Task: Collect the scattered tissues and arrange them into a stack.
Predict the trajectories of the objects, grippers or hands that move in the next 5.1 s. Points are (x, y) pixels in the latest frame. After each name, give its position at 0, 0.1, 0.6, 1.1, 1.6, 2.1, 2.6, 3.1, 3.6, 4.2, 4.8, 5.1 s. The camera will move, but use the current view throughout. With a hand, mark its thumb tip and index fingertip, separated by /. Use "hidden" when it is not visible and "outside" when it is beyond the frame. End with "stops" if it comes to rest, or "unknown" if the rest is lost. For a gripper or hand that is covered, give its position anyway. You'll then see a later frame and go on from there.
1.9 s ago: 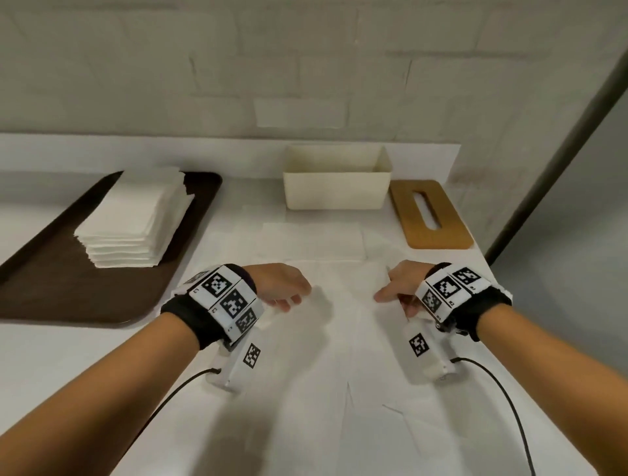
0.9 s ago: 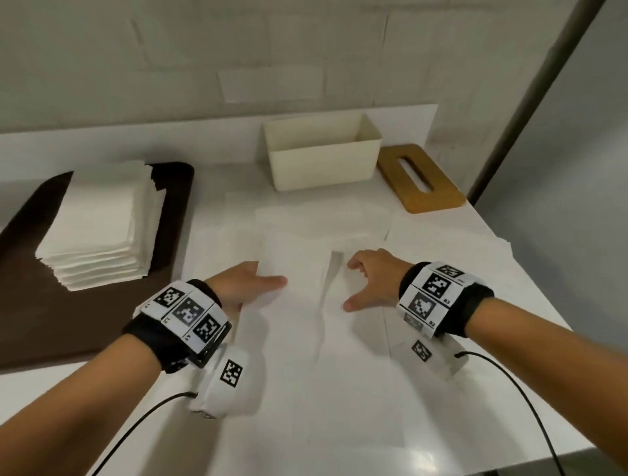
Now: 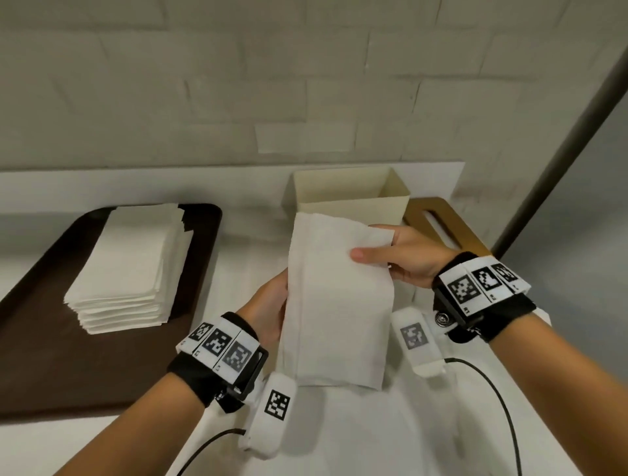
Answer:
first bunch of white tissues: (339, 302) (341, 310) (331, 325) (307, 322) (265, 330) (263, 329) (268, 324) (275, 301) (271, 304) (263, 311) (265, 307) (270, 296)
white tissue: (321, 274) (321, 274) (321, 274) (321, 274) (321, 274) (322, 274) (323, 260) hidden hidden hidden hidden hidden
left hand: (311, 265)/(330, 278) (308, 262)/(330, 278) (301, 286)/(307, 293) (278, 270)/(298, 278) (240, 306)/(242, 292) (237, 315)/(242, 297) (243, 301)/(246, 296) (240, 272)/(257, 269) (240, 275)/(255, 272) (216, 257)/(255, 263) (253, 279)/(256, 267) (252, 276)/(254, 263)
right hand: (351, 255)/(344, 242) (348, 256)/(345, 245) (352, 274)/(364, 275) (317, 269)/(320, 267) (328, 287)/(325, 252) (325, 276)/(325, 250) (325, 251)/(327, 247) (284, 271)/(281, 268) (283, 271)/(289, 267) (272, 275)/(278, 274) (263, 275)/(265, 271) (272, 264)/(275, 264)

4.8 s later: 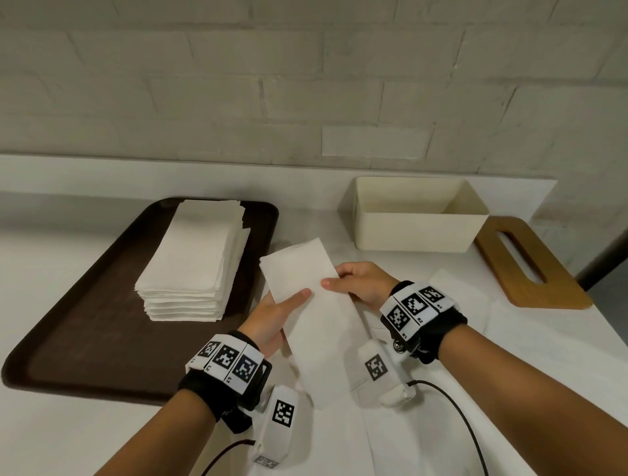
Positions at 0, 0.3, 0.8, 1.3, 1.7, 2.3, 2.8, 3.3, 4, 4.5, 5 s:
first bunch of white tissues: (319, 320) (325, 308) (319, 318) (278, 322) (280, 375) (313, 350) (297, 328) (301, 334) (298, 349) (293, 336) (385, 315)
white tissue: hidden hidden hidden (362, 309) (362, 309) (380, 263) hidden hidden hidden hidden hidden
white tissue: hidden hidden hidden hidden (330, 272) (330, 272) (330, 272) (330, 272) (327, 242) hidden hidden
left hand: (310, 289)/(313, 276) (310, 286)/(312, 272) (311, 289)/(312, 274) (260, 290)/(263, 277) (256, 342)/(266, 329) (296, 318)/(295, 294) (248, 277)/(284, 280) (272, 301)/(277, 290) (268, 311)/(271, 303) (263, 279)/(293, 287) (379, 323)/(373, 295)
right hand: (320, 286)/(322, 282) (329, 274)/(333, 275) (322, 278)/(326, 278) (345, 266)/(359, 256) (354, 305)/(352, 282) (376, 246)/(369, 244) (293, 309)/(295, 304) (331, 277)/(342, 276) (331, 247)/(330, 236) (309, 335)/(304, 318) (402, 271)/(398, 258)

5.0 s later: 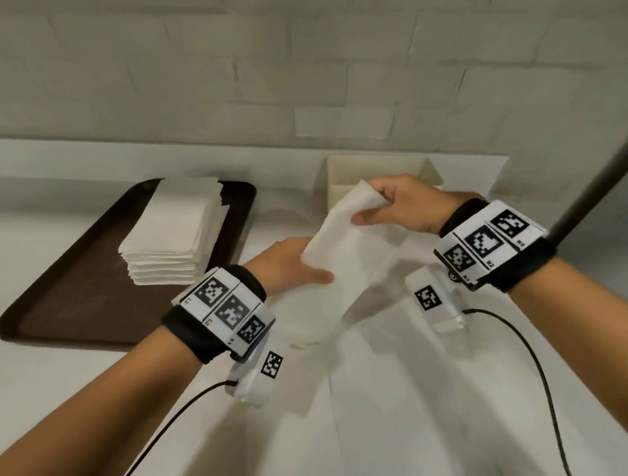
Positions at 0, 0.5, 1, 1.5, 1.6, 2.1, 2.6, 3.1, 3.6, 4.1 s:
first bunch of white tissues: (339, 263) (359, 268) (355, 260) (356, 237) (356, 219) (360, 224) (380, 198) (369, 233) (356, 262) (354, 261)
left hand: (333, 269)/(331, 250) (320, 274)/(321, 250) (319, 258)/(315, 235) (341, 221)/(335, 208) (335, 202)/(325, 182) (350, 232)/(341, 207) (353, 245)/(347, 233) (325, 216)/(328, 207) (329, 259)/(324, 234) (324, 266)/(318, 248)
right hand: (351, 222)/(347, 212) (401, 273)/(401, 248) (390, 250)/(390, 244) (356, 236)/(351, 226) (358, 219)/(354, 210) (364, 224)/(361, 213) (382, 182)/(384, 172) (411, 232)/(404, 212) (404, 267)/(400, 244) (389, 262)/(385, 246)

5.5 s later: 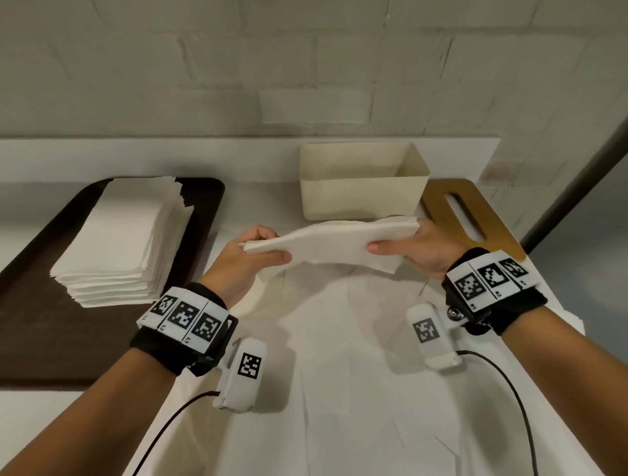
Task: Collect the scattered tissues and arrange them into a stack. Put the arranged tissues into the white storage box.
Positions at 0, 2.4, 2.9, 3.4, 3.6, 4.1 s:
second bunch of white tissues: hidden hidden hidden (493, 409) (504, 407) (418, 356)
left hand: (289, 259)/(277, 246) (324, 169)/(309, 163) (403, 263)/(395, 263) (451, 342)/(444, 335) (467, 342)/(454, 337) (402, 307)/(406, 304)
right hand: (370, 251)/(367, 231) (400, 178)/(399, 172) (469, 258)/(472, 238) (493, 362)/(514, 350) (509, 350)/(525, 345) (471, 309)/(490, 281)

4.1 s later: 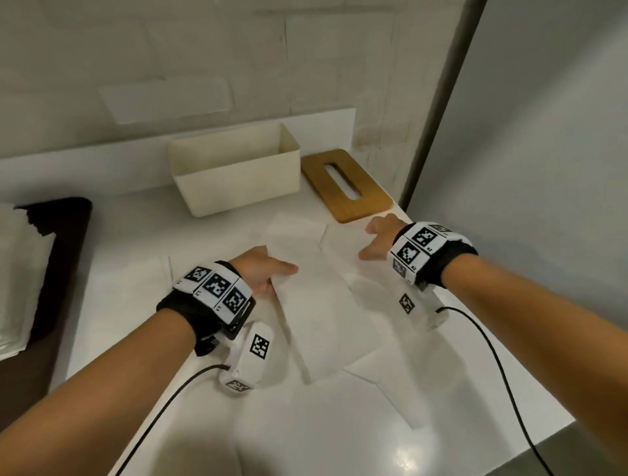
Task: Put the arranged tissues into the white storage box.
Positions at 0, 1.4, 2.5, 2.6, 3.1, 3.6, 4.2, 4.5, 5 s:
second bunch of white tissues: (322, 309) (298, 306) (215, 283) (200, 278) (187, 256) (226, 255) (248, 247) (253, 248) (243, 302)
white tissue: (288, 238) (288, 238) (276, 242) (265, 237) (254, 226) hidden hidden hidden hidden
left hand: (298, 271)/(303, 268) (275, 271)/(280, 267) (182, 263)/(181, 266) (166, 250)/(163, 250) (154, 221)/(156, 216) (180, 188)/(215, 195) (237, 203)/(238, 198) (238, 203)/(241, 200) (220, 267)/(223, 270)
right hand: (358, 256)/(370, 230) (283, 271)/(285, 273) (281, 225)/(284, 214) (275, 208)/(274, 201) (262, 176)/(250, 170) (211, 207)/(206, 196) (225, 193)/(225, 179) (243, 206)/(271, 183) (321, 289)/(340, 259)

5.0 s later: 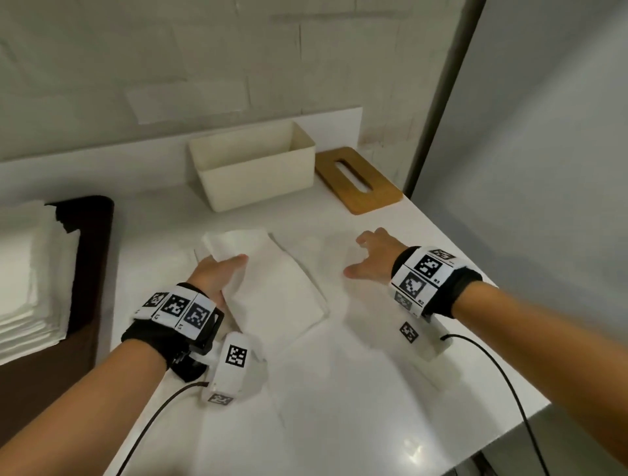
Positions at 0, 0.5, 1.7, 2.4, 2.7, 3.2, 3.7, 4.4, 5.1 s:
second bunch of white tissues: (269, 290) (269, 290) (252, 287) (259, 280) (275, 270) (258, 275) (253, 300) (251, 295) (253, 301)
white tissue: (348, 280) (320, 256) hidden hidden hidden hidden hidden hidden hidden
left hand: (248, 256)/(248, 260) (246, 261)/(248, 254) (201, 242)/(215, 267) (217, 236)/(229, 250) (222, 225)/(242, 233) (229, 241)/(232, 245) (225, 257)/(225, 258) (202, 231)/(237, 242) (220, 256)/(226, 249)
right hand: (345, 274)/(358, 247) (332, 231)/(343, 218) (266, 260)/(275, 257) (277, 231)/(278, 242) (282, 205)/(278, 207) (264, 209)/(273, 208) (312, 255)/(326, 232) (243, 260)/(242, 252) (231, 267)/(242, 253)

